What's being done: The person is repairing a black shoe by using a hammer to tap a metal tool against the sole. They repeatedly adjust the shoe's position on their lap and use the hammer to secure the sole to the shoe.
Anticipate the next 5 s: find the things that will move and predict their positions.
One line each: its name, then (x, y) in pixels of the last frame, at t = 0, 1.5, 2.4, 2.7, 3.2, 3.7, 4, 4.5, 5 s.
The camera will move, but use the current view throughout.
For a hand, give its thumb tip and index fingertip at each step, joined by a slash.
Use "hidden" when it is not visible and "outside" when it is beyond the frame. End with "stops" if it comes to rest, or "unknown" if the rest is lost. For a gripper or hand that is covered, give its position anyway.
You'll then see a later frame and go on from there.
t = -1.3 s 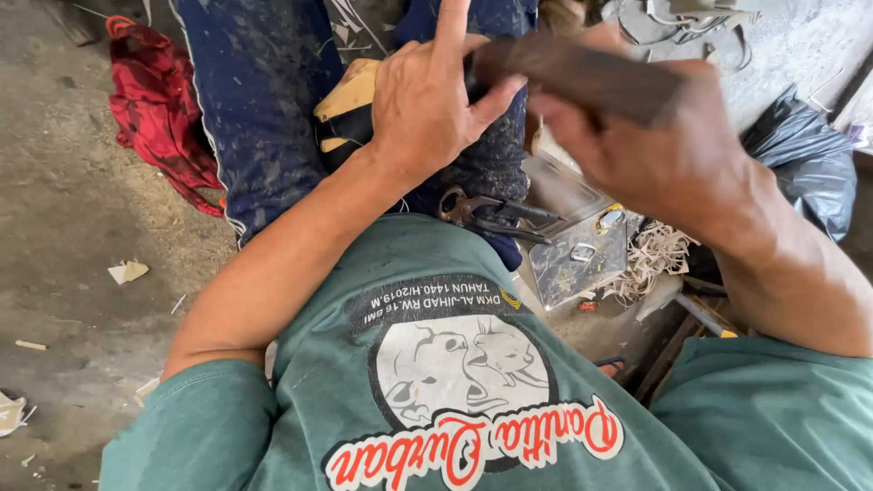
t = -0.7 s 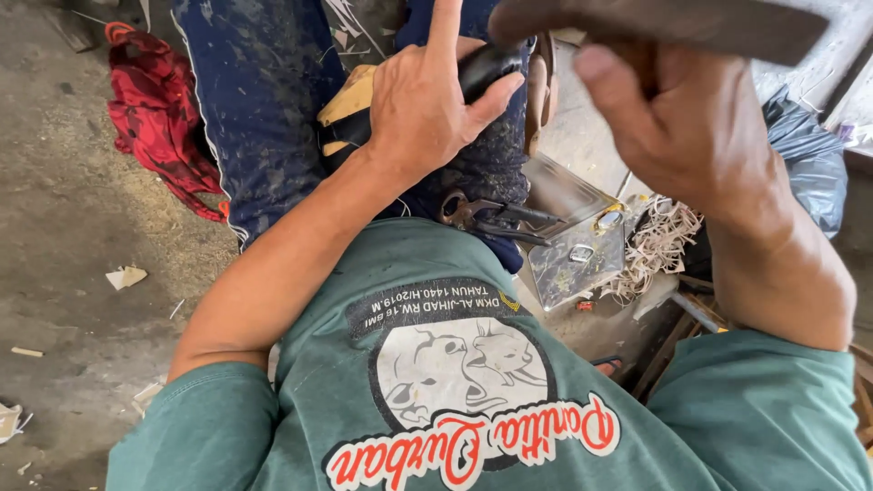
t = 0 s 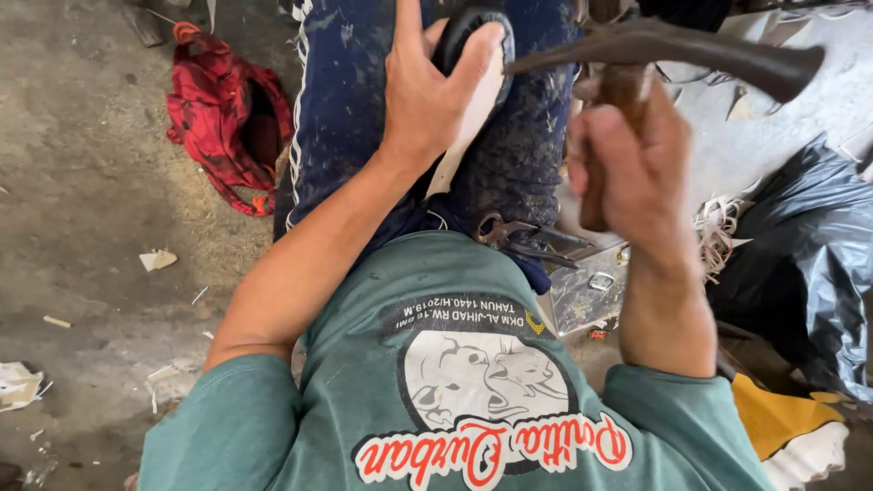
black shoe on wooden last: (471, 95) (462, 87) (484, 114) (487, 112) (481, 115) (483, 113) (469, 113) (478, 122) (468, 132)
cobbler's hammer: (628, 75) (606, 89) (600, 163) (630, 159) (664, 147) (645, 123) (681, 126) (648, 178) (678, 194)
left hand: (490, 36)/outside (496, 23)/outside (528, 133)/(522, 45) (529, 135)/(525, 50) (528, 138)/(525, 53) (523, 139)/(513, 53) (528, 138)/(511, 49) (531, 146)/(535, 83) (576, 149)/(535, 114)
right hand: (597, 104)/(580, 98) (562, 111)/(550, 113) (573, 159)/(574, 161) (601, 160)/(599, 155) (608, 194)/(607, 155) (608, 138)/(619, 146) (647, 121)/(645, 81) (620, 182)/(621, 171) (650, 198)/(643, 185)

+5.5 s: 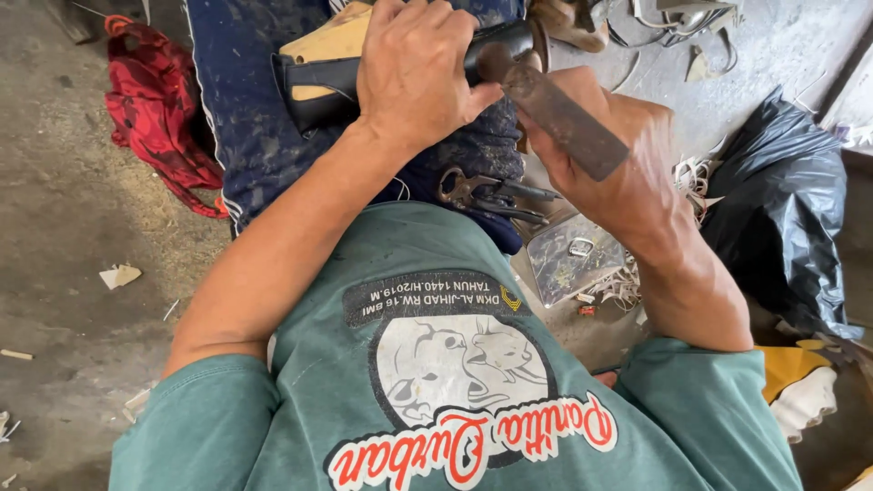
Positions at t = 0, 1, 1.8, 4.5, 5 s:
black shoe on wooden last: (396, 71) (425, 69) (459, 134) (376, 67) (377, 76)
cobbler's hammer: (552, 112) (649, 69) (607, 94) hidden hidden
left hand: (496, 92)/(456, 53) (532, 80)/(482, 48) (411, 167)/(401, 127) (291, 23)/(398, 2) (294, 26)/outside
right hand: (528, 109)/(545, 103) (617, 78)/(621, 101) (590, 89)/(585, 105) outside unknown

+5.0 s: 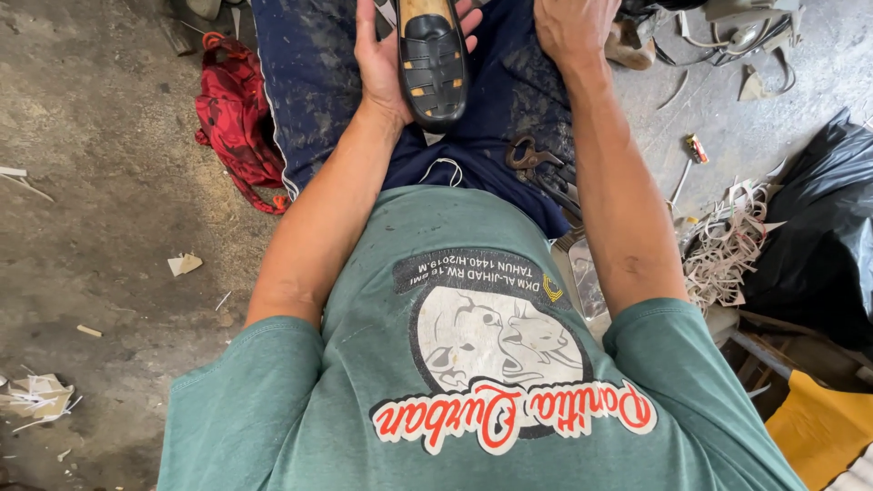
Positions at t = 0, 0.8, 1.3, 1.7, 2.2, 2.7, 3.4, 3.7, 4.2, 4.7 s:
black shoe on wooden last: (432, 57) (440, 72) (456, 57) (472, 57) (519, 28) (494, 27) (521, 5) (515, 29) (504, 46) (503, 47)
metal pincers: (543, 169) (543, 169) (589, 174) (558, 96) (574, 65) (551, 67) (569, 57) (558, 65) (545, 94) (560, 100)
left hand: (363, 6)/outside (357, 13)/outside (400, 17)/outside (491, 49)/outside (506, 54)/outside (489, 10)/outside (516, 32)/outside (500, 41)/outside (502, 48)/(501, 3) (508, 51)/(506, 16)

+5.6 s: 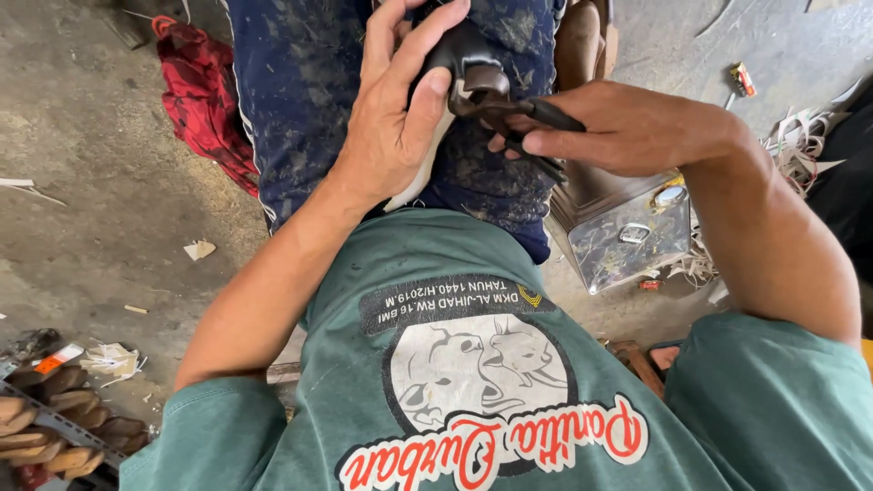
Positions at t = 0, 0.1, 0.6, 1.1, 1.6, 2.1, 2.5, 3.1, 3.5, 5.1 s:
black shoe on wooden last: (447, 89) (443, 85) (449, 71) (441, 57) (436, 51) (433, 50) (446, 62) (436, 72) (427, 58) (402, 96)
metal pincers: (511, 116) (527, 96) (500, 100) (480, 109) (490, 76) (485, 90) (498, 117) (404, 204) stops
left hand: (432, 74)/(456, 9) (438, 75)/(459, 15) (446, 78)/(463, 30) (435, 71)/(451, 11) (436, 66)/(454, 13) (437, 57)/(449, 7) (450, 72)/(460, 17) (462, 81)/(459, 28) (461, 63)/outside (416, 56)/outside
right hand: (529, 138)/(496, 140) (542, 126)/(522, 138) (610, 103)/(584, 74) (532, 148)/(526, 96) (563, 126)/(554, 74) (532, 141)/(532, 98) (517, 164)/(532, 153) unknown

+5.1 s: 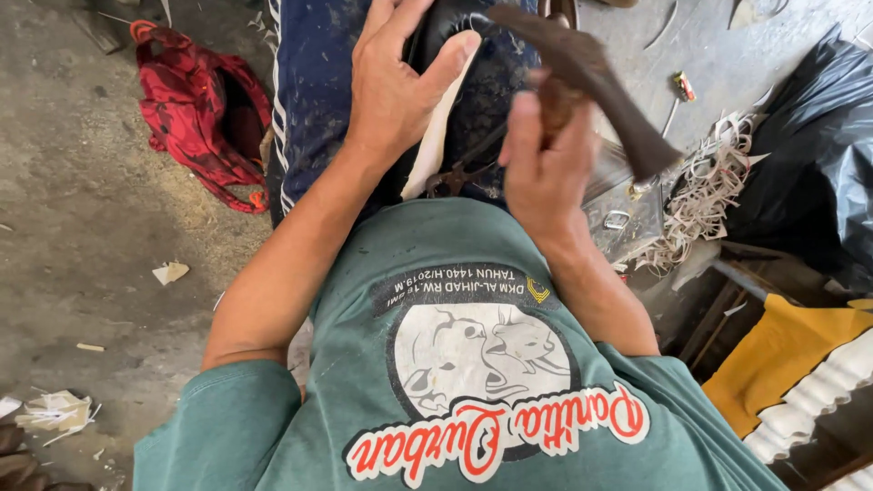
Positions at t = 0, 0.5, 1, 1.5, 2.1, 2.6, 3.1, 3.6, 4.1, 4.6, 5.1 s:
black shoe on wooden last: (447, 82) (447, 87) (444, 78) (442, 69) (440, 82) (440, 78) (449, 75) (447, 36) (457, 62) (440, 51) (474, 40)
cobbler's hammer: (566, 85) (548, 82) (687, 70) (615, 60) (706, 74) (788, 50) (640, 43) (712, 71) (654, 85) (662, 69) (774, 32)
right hand: (526, 100)/(532, 75) (520, 94)/(518, 90) (653, 81)/(652, 68) (660, 114)/(619, 113) (644, 71)/(650, 55) (669, 45)/(668, 9) (609, 67)/(611, 62) (674, 77)/(681, 62) (629, 97)/(638, 78) (594, 74)/(599, 63) (723, 38)/(702, 48)

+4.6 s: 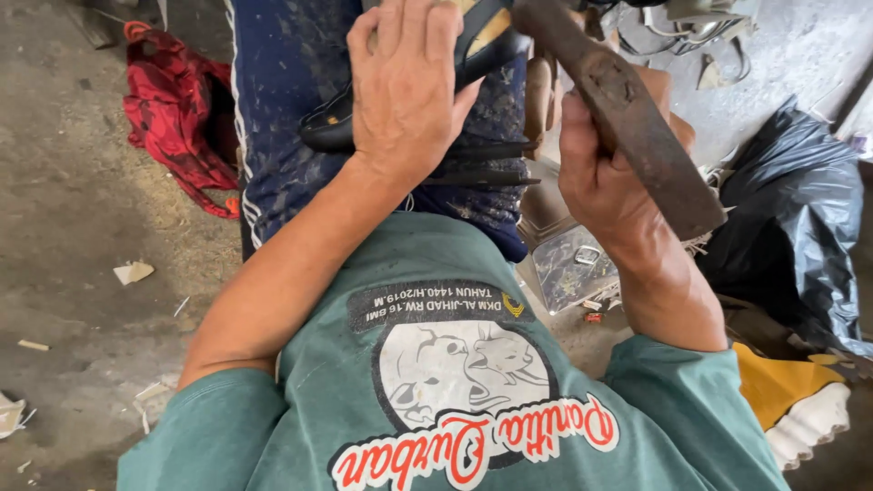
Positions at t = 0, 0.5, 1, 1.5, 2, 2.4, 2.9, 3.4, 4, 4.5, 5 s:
black shoe on wooden last: (416, 75) (448, 67) (460, 38) (450, 63) (423, 83) (410, 87) (421, 92) (428, 93) (368, 46) (380, 40) (366, 38)
cobbler's hammer: (614, 106) (712, 82) (635, 44) (648, 20) hidden hidden hidden hidden hidden hidden hidden
metal pincers: (471, 168) (471, 168) (471, 168) (471, 168) (471, 168) (471, 168) (471, 168) (471, 175) (491, 164) (439, 103) (437, 119)
left hand: (475, 83)/(452, 39) (515, 74)/outside (503, 67)/outside (480, 37)/outside (451, 30)/outside outside outside (446, 99)/outside (376, 61)/outside (349, 76)/outside (331, 47)/outside
right hand: (552, 106)/(559, 98) (668, 84)/(651, 92) (606, 58)/(601, 66) (616, 34)/(604, 45) unknown

